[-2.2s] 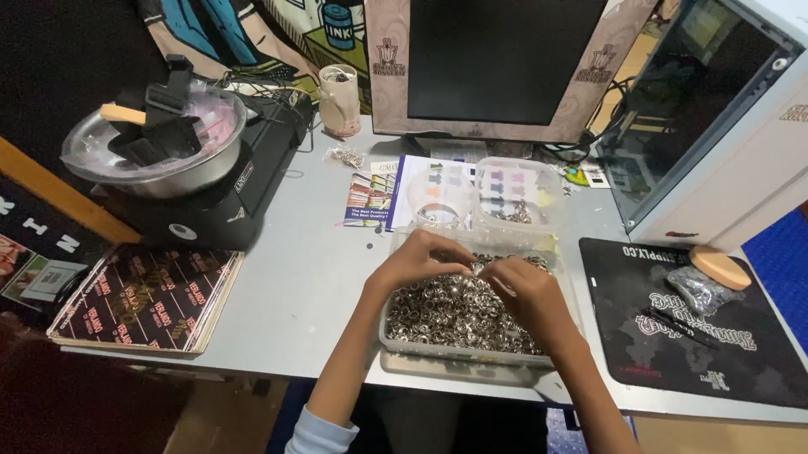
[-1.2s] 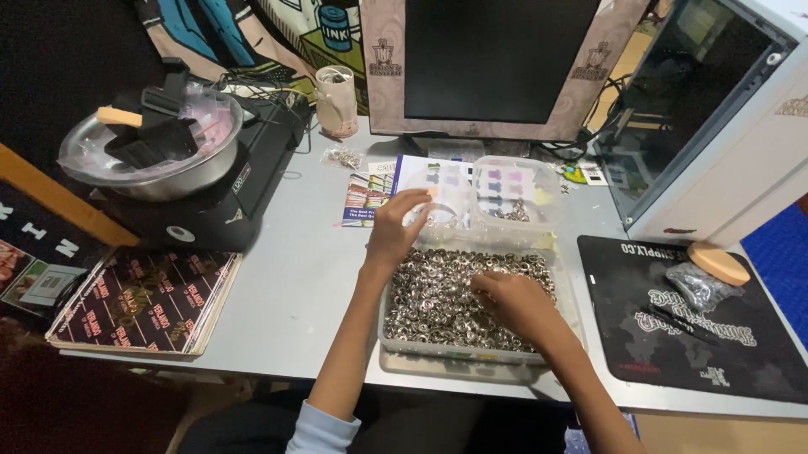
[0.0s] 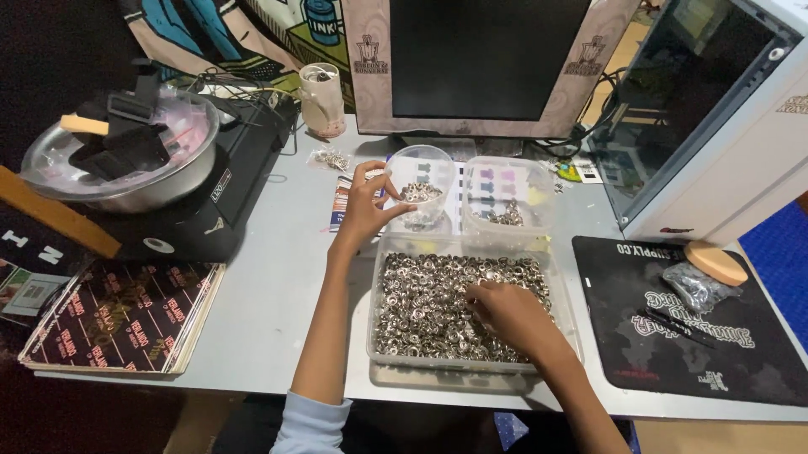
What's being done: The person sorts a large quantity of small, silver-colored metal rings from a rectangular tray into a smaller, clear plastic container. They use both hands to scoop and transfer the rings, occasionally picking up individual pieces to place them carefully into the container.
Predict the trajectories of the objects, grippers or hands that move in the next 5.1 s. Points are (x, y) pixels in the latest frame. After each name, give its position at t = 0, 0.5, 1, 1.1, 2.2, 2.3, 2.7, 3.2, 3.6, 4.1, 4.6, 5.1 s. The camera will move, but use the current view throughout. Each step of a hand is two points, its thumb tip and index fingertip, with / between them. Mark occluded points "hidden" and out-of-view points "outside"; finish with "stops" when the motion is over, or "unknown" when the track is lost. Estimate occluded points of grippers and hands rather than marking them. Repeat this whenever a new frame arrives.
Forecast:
round clear plastic cup: (420, 184) (405, 178) (403, 189) (406, 194) (411, 173) stops
left hand: (413, 208)/(397, 198) (405, 201)/(384, 195) (400, 190)/(380, 191) (402, 192)/(381, 195) (457, 254)/(452, 263) (453, 273)/(454, 270) (437, 300)/(429, 295) (453, 273)/(437, 277) (446, 243)/(440, 245) (445, 231)/(442, 232) (447, 231)/(448, 234) (451, 247)/(449, 231)
right hand: (483, 312)/(468, 303) (487, 292)/(480, 284) (497, 284)/(494, 282) (497, 288)/(494, 285) (450, 326)/(440, 317) (465, 319)/(463, 316) (463, 293)/(468, 295) (451, 263)/(445, 260) (449, 244)/(448, 237) (447, 239)/(445, 226) (456, 243)/(449, 231) (503, 207)/(503, 192)

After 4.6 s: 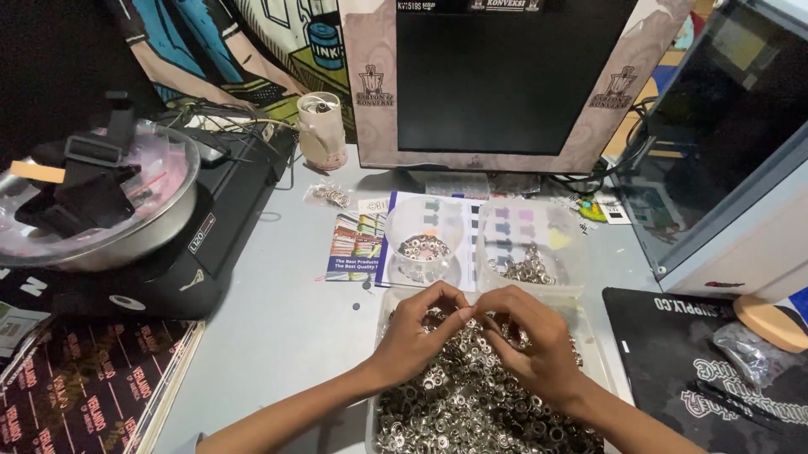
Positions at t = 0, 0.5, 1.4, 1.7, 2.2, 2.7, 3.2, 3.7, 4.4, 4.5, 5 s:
left hand: (472, 314)/(471, 314) (475, 331)/(472, 308) (483, 333)/(477, 322) (480, 334)/(469, 311) (485, 391)/(491, 361) (476, 421)/(471, 329) outside/(442, 370) (457, 354)/(455, 323) (468, 320)/(478, 325) (467, 324)/(479, 325) (462, 343)/(479, 327)
right hand: (482, 326)/(474, 313) (536, 277)/(536, 258) (474, 342)/(476, 331) (474, 340)/(473, 327) (520, 287)/(513, 286) (533, 377)/(517, 350) (497, 435)/(484, 387) (473, 344)/(461, 320) (483, 322)/(476, 320) (484, 324)/(477, 324) (492, 311)/(470, 320)

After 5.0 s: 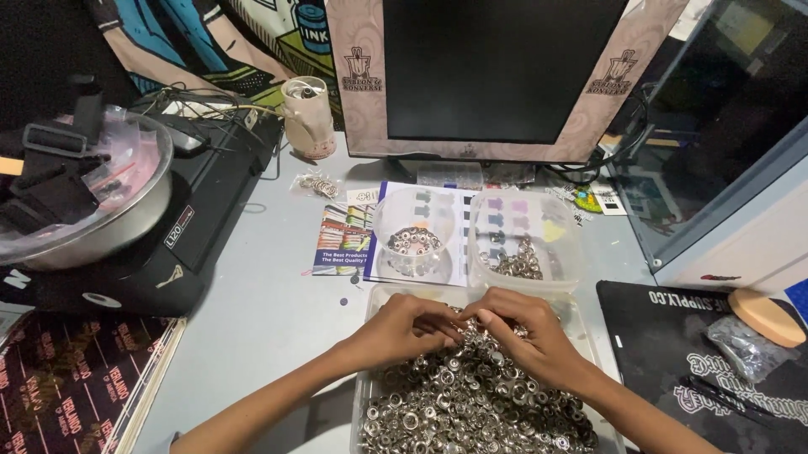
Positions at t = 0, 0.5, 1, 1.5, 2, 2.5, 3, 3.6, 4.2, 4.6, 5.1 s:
left hand: (451, 342)/(468, 325) (464, 335)/(467, 322) (461, 332)/(460, 313) (455, 322)/(453, 315) (454, 319)/(450, 312) (454, 321)/(450, 312) (458, 328)/(455, 320) (467, 381)/(469, 322) (421, 426)/(442, 388) (425, 349)/(425, 336) (444, 361)/(440, 343)
right hand: (481, 311)/(458, 319) (475, 320)/(454, 313) (473, 329)/(464, 326) (474, 318)/(464, 315) (489, 299)/(486, 292) (488, 302)/(488, 282) (474, 334)/(464, 332) (500, 300)/(510, 253) (489, 425)/(476, 408) (515, 351)/(515, 351) (472, 366)/(467, 350)

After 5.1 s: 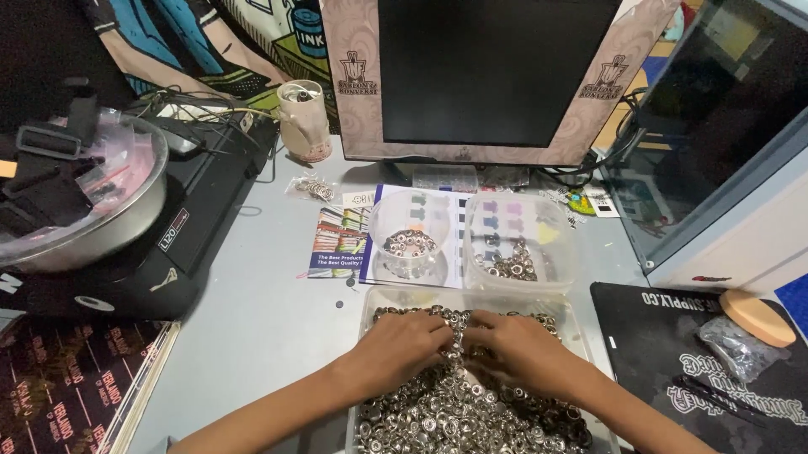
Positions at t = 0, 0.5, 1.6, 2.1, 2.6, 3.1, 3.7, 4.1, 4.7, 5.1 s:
left hand: (440, 362)/(436, 344) (457, 349)/(456, 338) (405, 343)/(438, 336) (430, 353)/(429, 345) (433, 356)/(432, 352) (453, 341)/(456, 326) (451, 347)/(455, 337) (454, 351)/(455, 344) (450, 357)/(452, 349) (449, 356)/(452, 348)
right hand: (467, 368)/(463, 351) (465, 340)/(458, 335) (496, 353)/(465, 331) (492, 442)/(476, 449) (503, 371)/(505, 378) (465, 339)/(453, 311) (468, 343)/(458, 332) (466, 346)/(459, 341) (527, 280)/(516, 261) (518, 336)/(509, 331)

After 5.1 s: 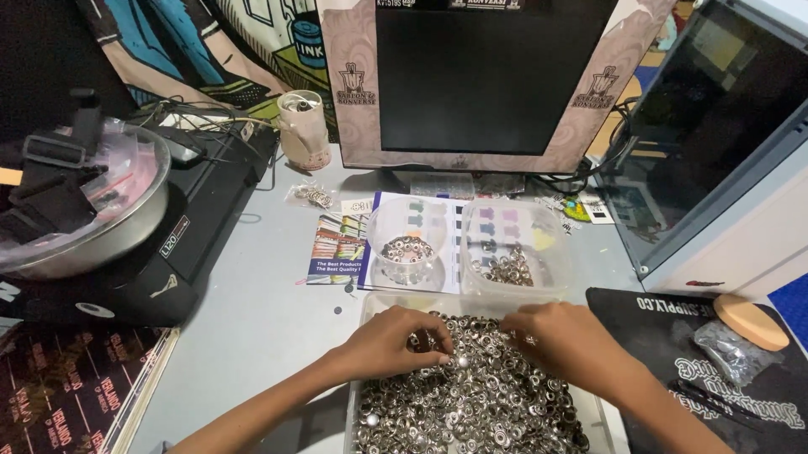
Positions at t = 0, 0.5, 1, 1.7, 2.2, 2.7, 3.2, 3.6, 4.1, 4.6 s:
left hand: (448, 361)/(451, 353) (448, 363)/(452, 354) (450, 357)/(453, 346) (450, 357)/(451, 350) (448, 344)/(447, 319) (447, 348)/(447, 322) (445, 346)/(451, 334) (451, 375)/(455, 357) (449, 362)/(458, 357) (444, 375)/(442, 321)
right hand: (516, 341)/(507, 337) (465, 377)/(462, 379) (462, 358)/(452, 353) (509, 310)/(489, 306) outside/(409, 438) (526, 418)/(513, 433) (485, 358)/(470, 353) (458, 369)/(451, 361) (457, 366)/(451, 358) (511, 321)/(500, 299)

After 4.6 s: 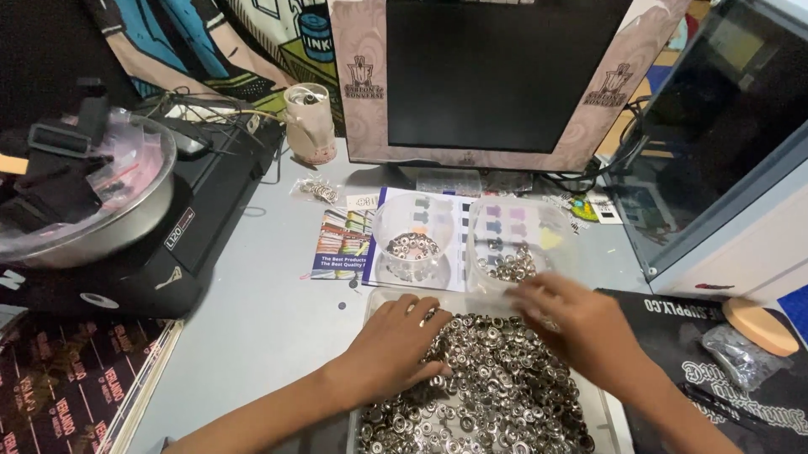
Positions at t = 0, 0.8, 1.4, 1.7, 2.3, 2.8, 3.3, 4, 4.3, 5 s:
left hand: (448, 372)/(448, 318) outside/(417, 379) (474, 421)/(461, 350) (445, 360)/(450, 342) (450, 339)/(452, 326) (446, 362)/(451, 347) (443, 370)/(448, 362) (439, 356)/(442, 351) (449, 356)/(461, 331) (455, 330)/(453, 324)
right hand: (518, 320)/(507, 297) (498, 427)/(500, 381) (466, 413)/(447, 348) (470, 347)/(452, 327) (473, 329)/(460, 314) (463, 367)/(465, 357) (466, 364)/(465, 359) (479, 387)/(470, 376) (468, 366)/(466, 358) (471, 346)/(463, 344)

